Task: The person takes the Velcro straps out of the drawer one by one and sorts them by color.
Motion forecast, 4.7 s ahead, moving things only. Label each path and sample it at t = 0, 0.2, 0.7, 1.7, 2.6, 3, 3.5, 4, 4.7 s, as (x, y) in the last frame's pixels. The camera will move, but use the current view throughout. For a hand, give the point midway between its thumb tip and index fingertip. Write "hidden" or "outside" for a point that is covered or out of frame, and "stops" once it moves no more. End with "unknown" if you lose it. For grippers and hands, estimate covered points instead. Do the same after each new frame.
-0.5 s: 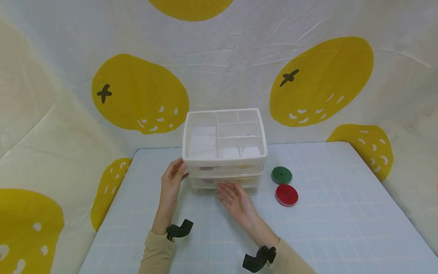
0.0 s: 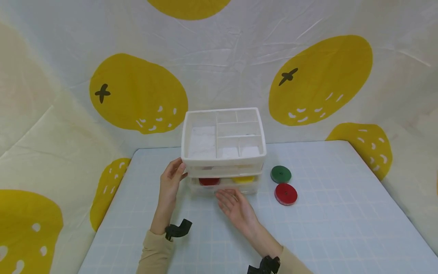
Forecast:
clear plastic drawer: (224, 184) (224, 187) (224, 192) (224, 196) stops
yellow Velcro strap roll: (244, 180) (244, 180) (244, 180) (244, 180) (244, 180) (244, 180) (244, 180) (241, 196) (242, 195)
right hand: (230, 190) (231, 194) (229, 201) (228, 212) (227, 220) (235, 208) (240, 199) stops

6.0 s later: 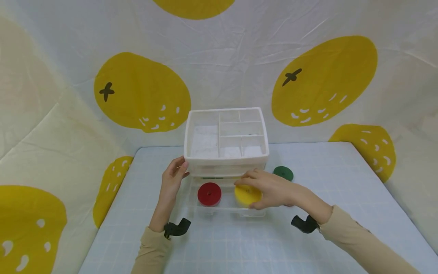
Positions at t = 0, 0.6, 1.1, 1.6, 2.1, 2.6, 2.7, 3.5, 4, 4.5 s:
yellow Velcro strap roll: (248, 194) (256, 196) (277, 203) (291, 214) (293, 218) (294, 218) (294, 218) (293, 219) (290, 225) (290, 225)
right hand: (242, 198) (252, 201) (274, 209) (289, 221) (289, 223) (290, 224) (290, 224) (289, 222) (286, 214) (270, 207)

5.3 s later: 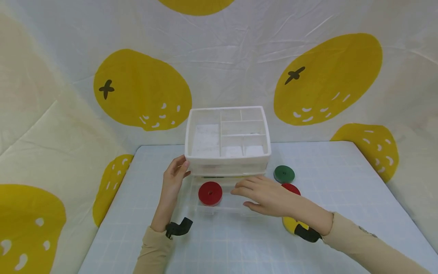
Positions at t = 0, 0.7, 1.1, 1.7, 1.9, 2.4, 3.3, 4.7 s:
red Velcro strap roll: (210, 193) (210, 193) (210, 193) (210, 195) (210, 195) (213, 195) (220, 195) (261, 190)
right hand: (238, 202) (217, 200) (207, 201) (203, 201) (203, 201) (206, 202) (213, 201) (255, 194)

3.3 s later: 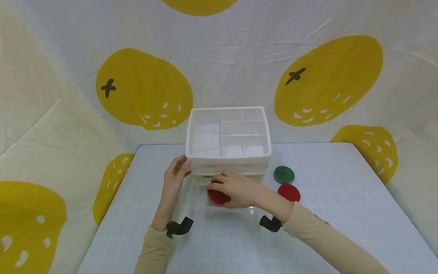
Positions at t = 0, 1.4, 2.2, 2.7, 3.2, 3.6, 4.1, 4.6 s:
red Velcro strap roll: (220, 195) (261, 190) (294, 191) (310, 195) (315, 195) stops
right hand: (213, 200) (255, 193) (290, 194) (307, 196) stops

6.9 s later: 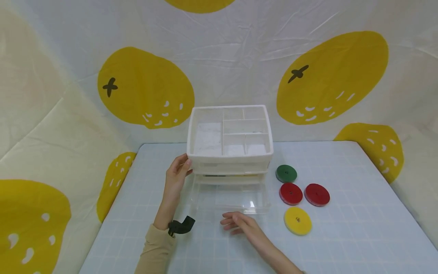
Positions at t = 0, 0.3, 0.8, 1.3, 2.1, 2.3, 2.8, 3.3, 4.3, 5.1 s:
clear plastic drawer: (229, 195) (229, 195) (229, 194) (229, 190) (229, 184) (229, 182) (229, 180) stops
right hand: (227, 218) (227, 214) (227, 210) (228, 203) (229, 188) (228, 186) (229, 181) (229, 180) (227, 193) (230, 190)

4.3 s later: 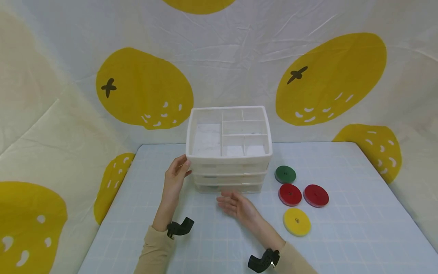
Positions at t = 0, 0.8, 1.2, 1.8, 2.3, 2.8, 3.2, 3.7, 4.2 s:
clear plastic drawer: (229, 189) (229, 189) (230, 189) (229, 189) (229, 193) (229, 198) (229, 202) stops
right hand: (226, 194) (229, 191) (229, 190) (231, 191) (230, 198) (231, 208) (230, 215) (228, 218) (223, 225)

